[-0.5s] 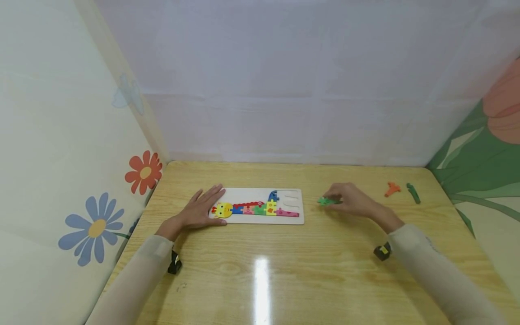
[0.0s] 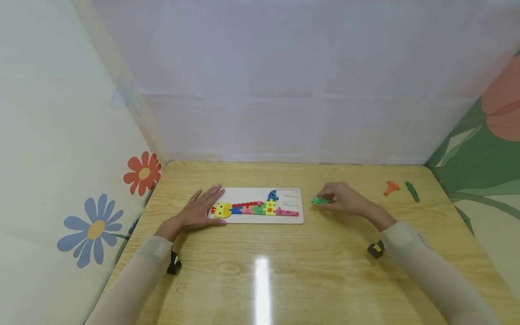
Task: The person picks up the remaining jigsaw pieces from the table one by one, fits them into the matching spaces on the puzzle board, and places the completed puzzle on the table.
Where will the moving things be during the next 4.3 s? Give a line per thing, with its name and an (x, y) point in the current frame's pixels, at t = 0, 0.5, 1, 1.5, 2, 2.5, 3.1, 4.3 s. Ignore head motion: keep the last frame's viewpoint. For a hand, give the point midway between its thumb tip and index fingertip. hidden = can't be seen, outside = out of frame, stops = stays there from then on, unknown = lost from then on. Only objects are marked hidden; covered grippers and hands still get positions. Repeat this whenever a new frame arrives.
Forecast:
light green puzzle piece: (320, 201) (313, 201) (306, 201) (301, 202) (295, 202) (291, 202) (287, 203) (283, 205)
right hand: (309, 203) (302, 203) (296, 204) (292, 204) (286, 205) (281, 205) (278, 206) (272, 207)

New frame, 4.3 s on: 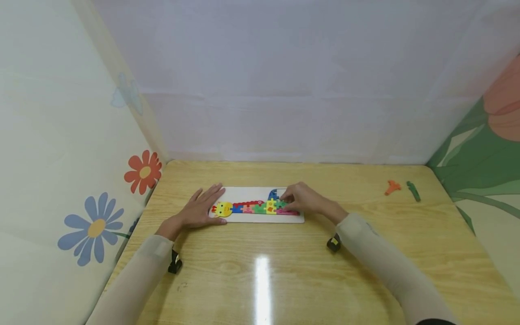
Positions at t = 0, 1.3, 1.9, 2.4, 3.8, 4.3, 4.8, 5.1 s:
right hand: (273, 207) (273, 206) (273, 205) (273, 206) (277, 206) (284, 203) (291, 200) (295, 199)

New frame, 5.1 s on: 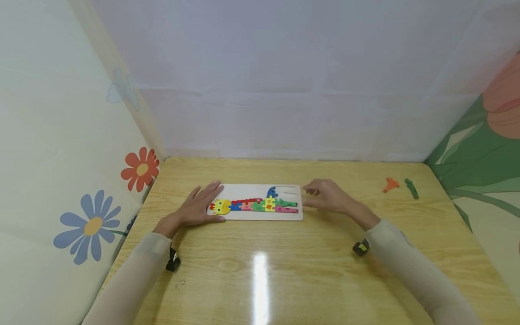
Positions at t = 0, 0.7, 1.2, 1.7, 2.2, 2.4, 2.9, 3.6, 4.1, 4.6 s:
right hand: (294, 197) (305, 198) (314, 198) (323, 195) (335, 192) (340, 191) (351, 189) (364, 188) (371, 187) (374, 188)

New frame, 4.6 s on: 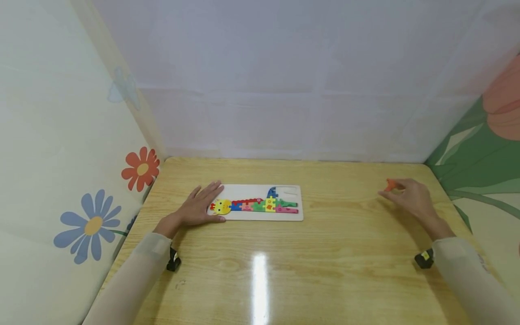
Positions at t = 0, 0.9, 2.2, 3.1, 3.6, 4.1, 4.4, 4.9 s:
orange puzzle piece: (391, 185) (392, 185) (387, 184) (381, 184) (381, 183) (380, 182) (379, 181) (376, 181)

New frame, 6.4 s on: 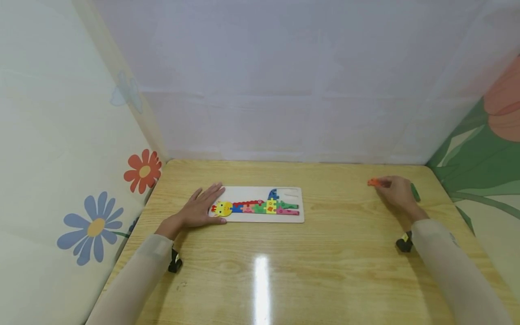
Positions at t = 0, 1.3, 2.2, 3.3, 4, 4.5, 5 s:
orange puzzle piece: (375, 182) (371, 183) (366, 182) (350, 185) (342, 185) (337, 186) (332, 186)
right hand: (368, 185) (362, 185) (356, 184) (342, 186) (334, 184) (328, 186) (322, 186)

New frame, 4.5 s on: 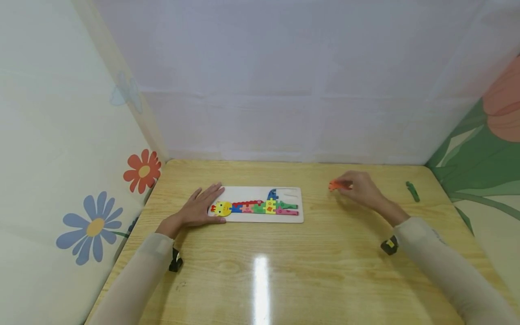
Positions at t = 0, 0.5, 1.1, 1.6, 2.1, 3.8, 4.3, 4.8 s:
orange puzzle piece: (336, 186) (331, 186) (323, 186) (317, 188) (312, 190) (297, 194) (294, 194) (290, 194)
right hand: (327, 186) (322, 186) (314, 187) (308, 188) (302, 191) (287, 195) (283, 196) (280, 196)

